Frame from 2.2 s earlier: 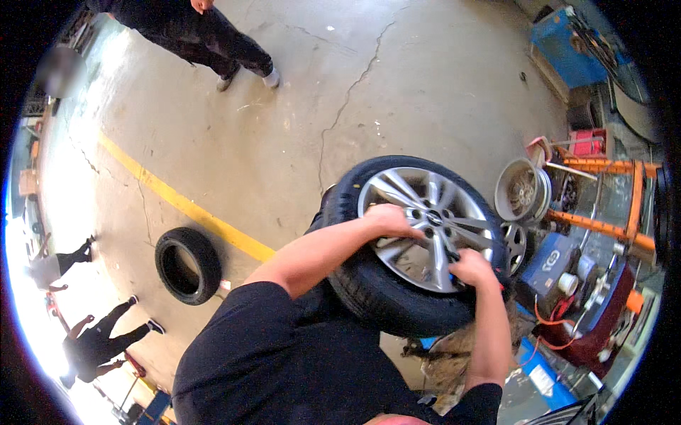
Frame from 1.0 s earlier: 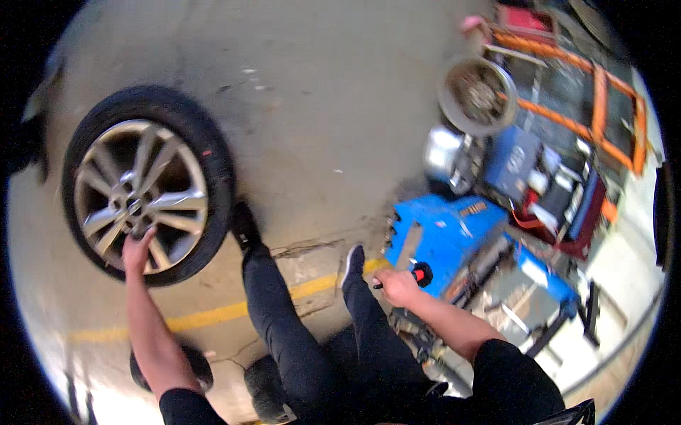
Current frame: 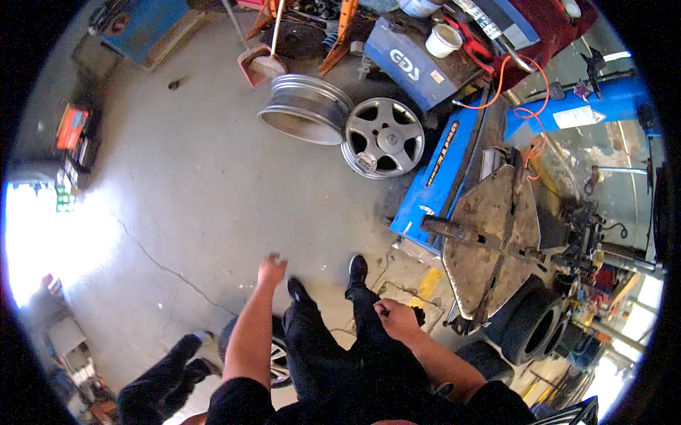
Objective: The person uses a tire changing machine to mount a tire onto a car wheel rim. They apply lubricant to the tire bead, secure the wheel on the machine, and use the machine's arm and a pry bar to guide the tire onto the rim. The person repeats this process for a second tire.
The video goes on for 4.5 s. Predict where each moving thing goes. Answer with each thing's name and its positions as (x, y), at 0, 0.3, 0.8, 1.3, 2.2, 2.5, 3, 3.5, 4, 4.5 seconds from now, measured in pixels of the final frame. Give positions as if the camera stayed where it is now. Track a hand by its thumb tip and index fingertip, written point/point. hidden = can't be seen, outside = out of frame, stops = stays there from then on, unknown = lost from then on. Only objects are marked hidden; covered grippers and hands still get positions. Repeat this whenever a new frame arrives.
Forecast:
silver Hyundai alloy rim: (304, 108) (304, 108) (308, 115) (306, 118) (234, 125) (396, 95) (529, 245) (509, 238) (506, 233) (506, 229)
red and black lubricant brush: (413, 316) (410, 308) (337, 251) hidden hidden hidden (492, 339) (521, 296) (450, 372) (352, 377)
left hand: (286, 261)/(276, 256) (295, 109)/(289, 93) (312, 95)/(307, 83) (310, 86)/(303, 86) (218, 87)/(212, 81) (338, 46)/(373, 14) (535, 244)/(552, 234) (500, 229)/(512, 218) (504, 225)/(513, 216) (501, 220)/(512, 213)
right hand: (378, 311)/(379, 307) (377, 288)/(379, 289) (310, 223)/(311, 228) (300, 249)/(304, 252) (333, 186)/(329, 200) (459, 227)/(415, 212) (508, 313)/(506, 310) (520, 296)/(517, 297) (480, 345)/(476, 343) (354, 375)/(347, 374)

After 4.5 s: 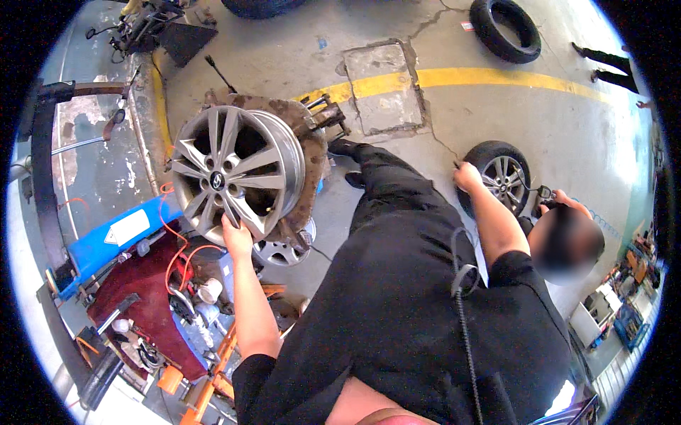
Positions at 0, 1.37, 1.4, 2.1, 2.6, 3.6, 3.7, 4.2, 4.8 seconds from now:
silver Hyundai alloy rim: (234, 175) hidden hidden hidden (217, 174) stops
new black tire: (505, 29) (505, 29) (505, 29) (526, 28) (525, 12) (208, 173) (209, 178) (199, 208) (185, 200)
red and black lubricant brush: (459, 167) (543, 115) (543, 115) (566, 99) (573, 94) (271, 25) (268, 23) (155, 339) (162, 389)
left hand: (242, 218)/(229, 211) (499, 36)/(495, 31) (501, 37)/(497, 31) (540, 34)/(525, 30) (565, 6)/outside (254, 120)/(272, 153) (256, 125)/(275, 158) (247, 299)/(236, 310) (392, 289)/(393, 287)
right hand: (455, 171)/(458, 172) (547, 117)/(543, 118) (548, 119)/(544, 119) (566, 97)/(563, 96) (574, 70)/(562, 75) (216, 47)/(205, 45) (219, 46)/(211, 44) (174, 354)/(162, 343) (157, 398)/(150, 387)

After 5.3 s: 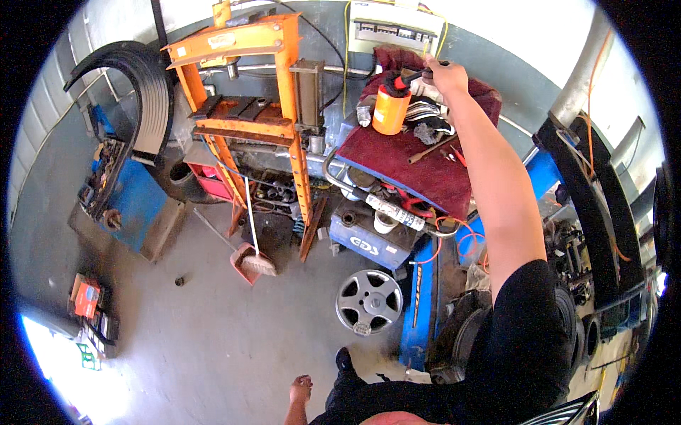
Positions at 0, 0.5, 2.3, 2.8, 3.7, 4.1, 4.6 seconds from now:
new black tire: (471, 340) (471, 340) (471, 340) (471, 340) (515, 351) (523, 351) (590, 334)
red and black lubricant brush: (404, 81) (437, 85) (534, 345) (566, 363) (549, 396) hidden hidden
left hand: (307, 378)/(307, 374) (306, 397)/(303, 391) (331, 398)/(331, 395) (348, 395)/(347, 393) (472, 289)/(472, 294) (506, 279)/(506, 283) (576, 262)/(578, 268)
right hand: (428, 57)/(427, 69) (478, 104)/(470, 104) (555, 337)/(545, 341) (571, 357)/(573, 352) (561, 375)/(554, 379) (547, 378)/(540, 374) (602, 384)/(598, 379)

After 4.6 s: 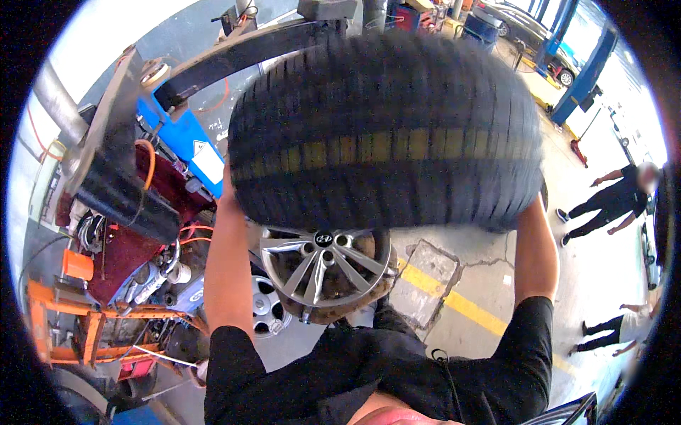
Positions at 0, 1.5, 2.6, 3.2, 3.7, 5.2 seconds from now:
new black tire: (383, 133) (330, 207) (343, 190) (349, 193) (365, 188) (343, 240)
red and black lubricant brush: hidden (273, 220) (377, 90) (407, 94) (382, 130) (438, 264)
black tire changer swing arm: (261, 45) (261, 45) (257, 61) (297, 58) (335, 67) (358, 114)
left hand: (228, 145)/(255, 132) (266, 246)/(257, 237) (274, 204)/(279, 204) (276, 189)/(277, 190) (274, 187)/(236, 186) (311, 309)/(256, 307)
right hand: (509, 131)/(496, 131) (271, 219)/(271, 222) (351, 59)/(347, 54) (377, 78)/(363, 69) (392, 133)/(366, 120) (434, 215)/(423, 229)

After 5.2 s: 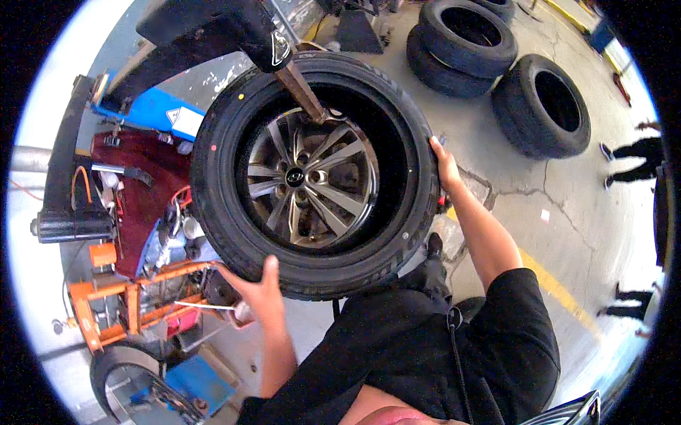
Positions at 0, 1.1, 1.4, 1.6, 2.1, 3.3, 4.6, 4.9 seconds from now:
new black tire: (316, 175) (297, 184) (294, 181) (294, 181) (289, 182) (294, 180) stops
red and black lubricant brush: (443, 198) (376, 159) (304, 143) (310, 149) (272, 129) (283, 186) (445, 186) (448, 180)
left hand: (269, 260)/(220, 261) (229, 262)/(206, 268) (289, 268)/(257, 290) (272, 266)/(245, 278) (235, 256)/(216, 260) (245, 271)/(239, 273) (212, 213)/(208, 219) (210, 201)/(208, 205)
right hand: (433, 136)/(425, 153) (394, 141)/(393, 145) (315, 149)/(318, 142) (339, 140)/(339, 142) (270, 133)/(273, 123) (292, 166)/(297, 168) (389, 156)/(404, 128) (391, 144)/(410, 121)

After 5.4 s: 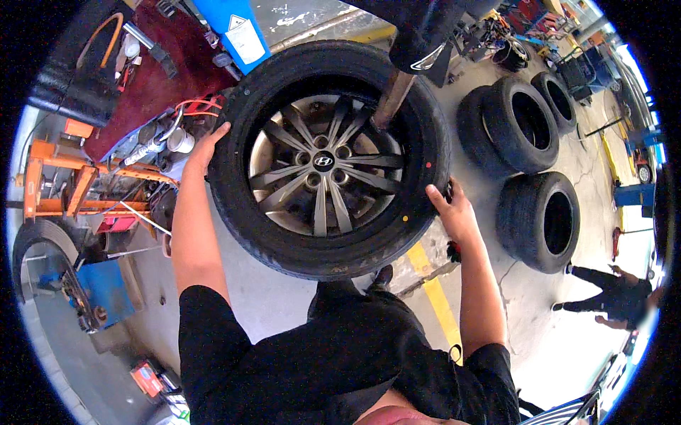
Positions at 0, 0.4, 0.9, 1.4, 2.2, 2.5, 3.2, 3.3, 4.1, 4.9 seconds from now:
red and black lubricant brush: (454, 248) (462, 247) (472, 246) (467, 246) (463, 179) (462, 176) (355, 141) (349, 112) (285, 202) (405, 102)
left hand: (226, 123)/(225, 126) (232, 116)/(231, 120) (233, 116)/(234, 122) (248, 119)/(247, 121) (243, 172)/(223, 164) (246, 174)/(227, 165) (241, 199)/(225, 183) (239, 206)/(228, 189) (251, 297)/(244, 296) (282, 322)/(275, 318)
right hand: (430, 187)/(450, 178) (417, 196)/(447, 185) (416, 193)/(451, 189) (410, 199)/(450, 185) (414, 144)/(438, 133) (413, 141)/(436, 132) (359, 134)/(367, 133) (346, 119)/(355, 114) (303, 165)/(301, 178) (406, 82)/(408, 88)

